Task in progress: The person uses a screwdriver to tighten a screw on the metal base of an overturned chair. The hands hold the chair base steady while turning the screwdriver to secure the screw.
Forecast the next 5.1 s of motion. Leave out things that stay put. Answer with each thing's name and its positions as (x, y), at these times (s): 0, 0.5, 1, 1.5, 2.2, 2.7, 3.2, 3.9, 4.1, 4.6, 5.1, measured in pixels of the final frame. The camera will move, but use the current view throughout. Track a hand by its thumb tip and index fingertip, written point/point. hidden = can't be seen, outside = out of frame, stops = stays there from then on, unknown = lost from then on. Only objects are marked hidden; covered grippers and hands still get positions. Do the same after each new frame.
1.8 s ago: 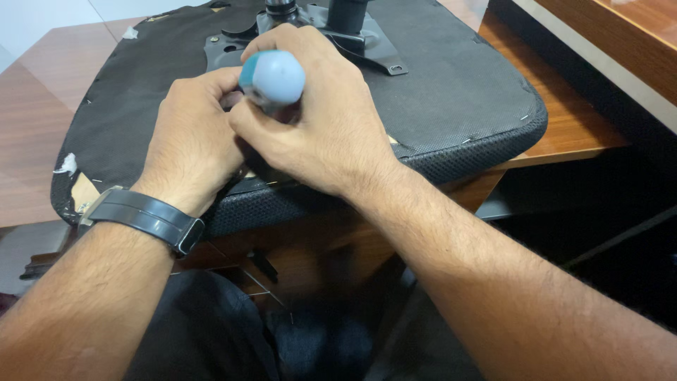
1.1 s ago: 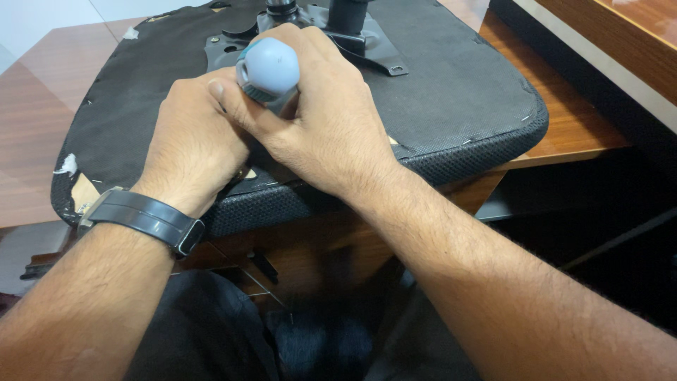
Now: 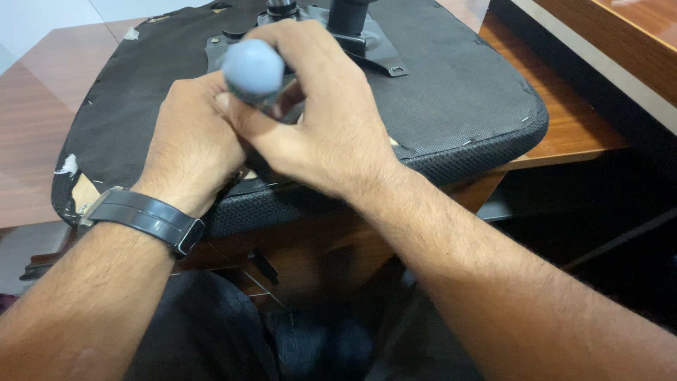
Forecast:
blue and teal screwdriver: (253, 72) (255, 70) (250, 78) (265, 75) (229, 70) (272, 71) (269, 80) (269, 95) (269, 92) (278, 82) (277, 85)
left hand: (262, 101)/(271, 103) (252, 104)/(270, 102) (258, 104)/(264, 113) (254, 105)/(271, 97) (262, 104)/(258, 116) (244, 114)/(264, 100) (247, 106)/(270, 105) (269, 105)/(265, 98) (269, 106)/(265, 92) (247, 115)/(275, 86) (255, 113)/(271, 92)
right hand: (219, 99)/(245, 48) (223, 98)/(259, 47) (226, 103)/(236, 48) (232, 102)/(244, 48) (224, 101)/(244, 54) (223, 98)/(261, 65) (227, 102)/(266, 69) (263, 110)/(247, 76) (258, 108)/(247, 64) (218, 104)/(265, 67) (217, 102)/(265, 63)

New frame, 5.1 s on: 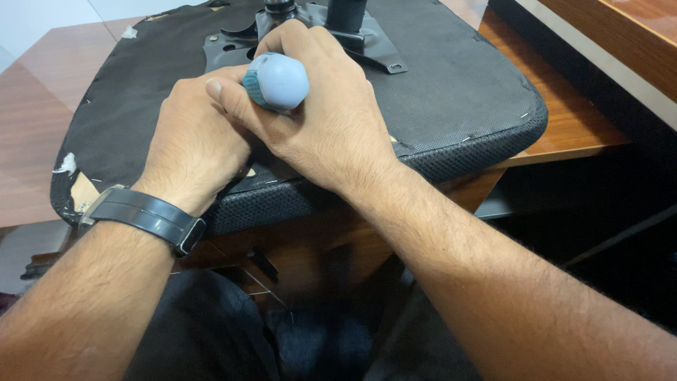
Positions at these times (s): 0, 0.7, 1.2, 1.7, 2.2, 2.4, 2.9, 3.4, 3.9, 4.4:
blue and teal screwdriver: (276, 83) (252, 70) (234, 67) (254, 81) (256, 85) (249, 79) (253, 81) (232, 81) (251, 82) (250, 75)
left hand: (254, 111)/(270, 90) (250, 105)/(269, 104) (259, 110)/(259, 113) (251, 107)/(257, 111) (266, 108)/(266, 103) (261, 112)/(262, 105) (252, 106)/(264, 104) (260, 101)/(251, 126) (255, 111)/(257, 111) (255, 109)/(258, 111)
right hand: (216, 99)/(264, 61) (217, 94)/(249, 51) (222, 99)/(236, 40) (224, 106)/(247, 66) (261, 114)/(240, 67) (235, 109)/(234, 55) (229, 104)/(241, 57) (226, 103)/(247, 58) (235, 102)/(235, 51) (231, 98)/(249, 60)

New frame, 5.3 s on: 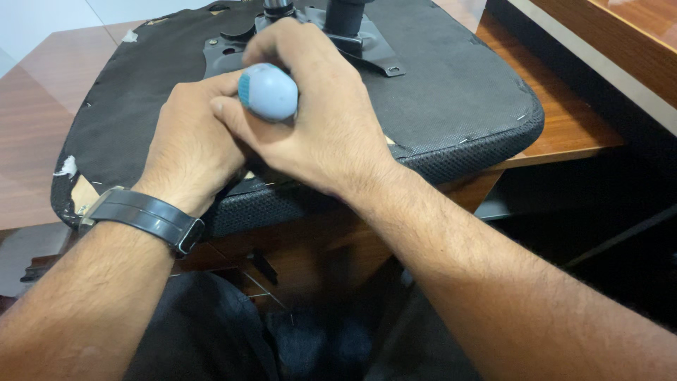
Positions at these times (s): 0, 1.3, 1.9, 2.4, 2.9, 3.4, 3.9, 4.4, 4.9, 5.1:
left hand: (268, 111)/(273, 91) (252, 104)/(277, 77) (246, 100)/(271, 73) (251, 106)/(272, 72) (251, 112)/(265, 97) (248, 113)/(265, 91) (257, 115)/(264, 95) (257, 107)/(268, 79) (254, 108)/(270, 79) (253, 111)/(272, 79)
right hand: (224, 105)/(252, 61) (230, 107)/(275, 71) (226, 115)/(273, 73) (227, 109)/(254, 62) (219, 108)/(234, 59) (228, 104)/(228, 44) (221, 103)/(234, 53) (218, 108)/(249, 61) (217, 103)/(264, 70) (213, 98)/(266, 70)

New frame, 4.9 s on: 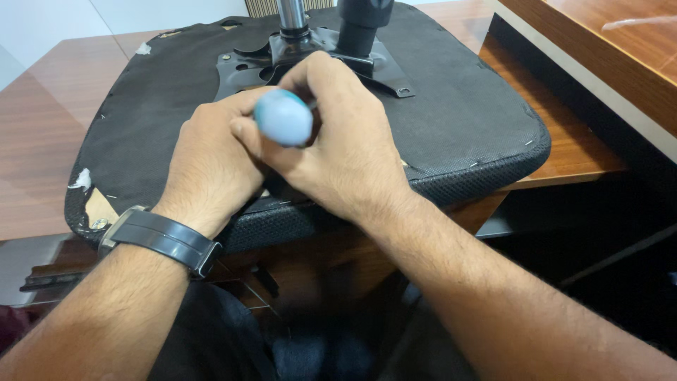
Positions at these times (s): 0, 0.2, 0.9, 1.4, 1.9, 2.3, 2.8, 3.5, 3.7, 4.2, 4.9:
blue and teal screwdriver: (284, 116) (288, 119) (285, 118) (263, 108) (273, 112) (267, 112) (272, 111) (269, 114) (278, 116) (260, 113) (282, 120)
left hand: (274, 129)/(289, 102) (272, 132)/(291, 102) (273, 131)/(292, 102) (273, 138)/(278, 119) (273, 125)/(285, 118) (279, 135)/(280, 121) (276, 129)/(279, 117) (272, 134)/(280, 121) (271, 131)/(280, 119) (271, 143)/(267, 135) (280, 142)/(297, 114)
right hand: (243, 128)/(288, 96) (240, 124)/(291, 97) (249, 131)/(289, 95) (262, 131)/(265, 82) (251, 135)/(282, 96) (263, 131)/(263, 84) (269, 132)/(268, 84) (249, 132)/(271, 73) (248, 132)/(269, 93) (254, 136)/(262, 88) (241, 133)/(289, 96)

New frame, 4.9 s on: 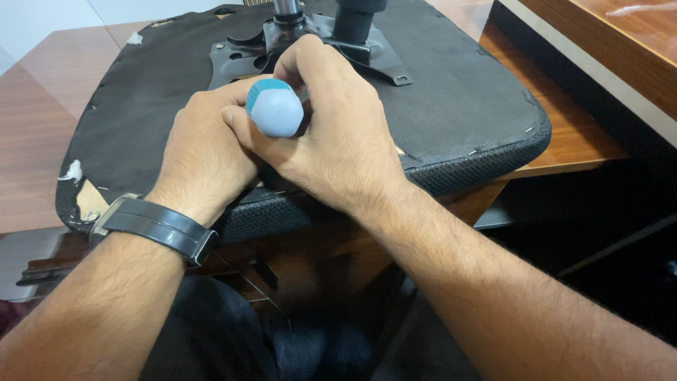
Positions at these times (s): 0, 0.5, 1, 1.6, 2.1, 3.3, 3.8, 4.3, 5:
blue and teal screwdriver: (274, 108) (276, 110) (258, 105) (257, 104) (291, 104) (266, 105) (296, 104) (296, 97) (268, 68)
left hand: (273, 131)/(289, 102) (274, 128)/(290, 99) (270, 126)/(266, 116) (263, 119)/(274, 113) (270, 106)/(286, 54) (264, 128)/(269, 103) (282, 127)/(294, 97) (279, 103)/(293, 49) (265, 122)/(271, 94)
right hand: (231, 119)/(280, 82) (232, 121)/(281, 87) (248, 124)/(251, 74) (233, 122)/(260, 70) (230, 116)/(281, 80) (243, 128)/(253, 78) (228, 114)/(290, 84) (240, 110)/(305, 87) (238, 101)/(289, 60)

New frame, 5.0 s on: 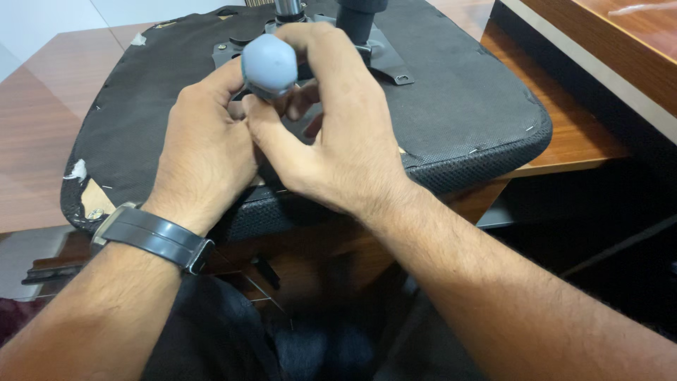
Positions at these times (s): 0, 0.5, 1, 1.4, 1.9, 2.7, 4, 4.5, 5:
blue and teal screwdriver: (269, 68) (270, 88) (286, 81) (303, 85) (269, 80) (296, 75) (292, 87) (260, 82) (272, 88)
left hand: (266, 122)/(272, 93) (275, 119)/(279, 93) (284, 115)/(286, 74) (284, 110)/(300, 50) (279, 104)/(291, 81) (269, 126)/(285, 104) (282, 107)/(298, 67) (279, 114)/(285, 99) (263, 100)/(284, 71)
right hand: (238, 101)/(289, 60) (244, 108)/(267, 61) (244, 99)/(276, 57) (243, 94)/(298, 63) (243, 110)/(278, 51) (249, 87)/(302, 59) (244, 105)/(302, 75) (249, 114)/(290, 71) (242, 114)/(290, 72)

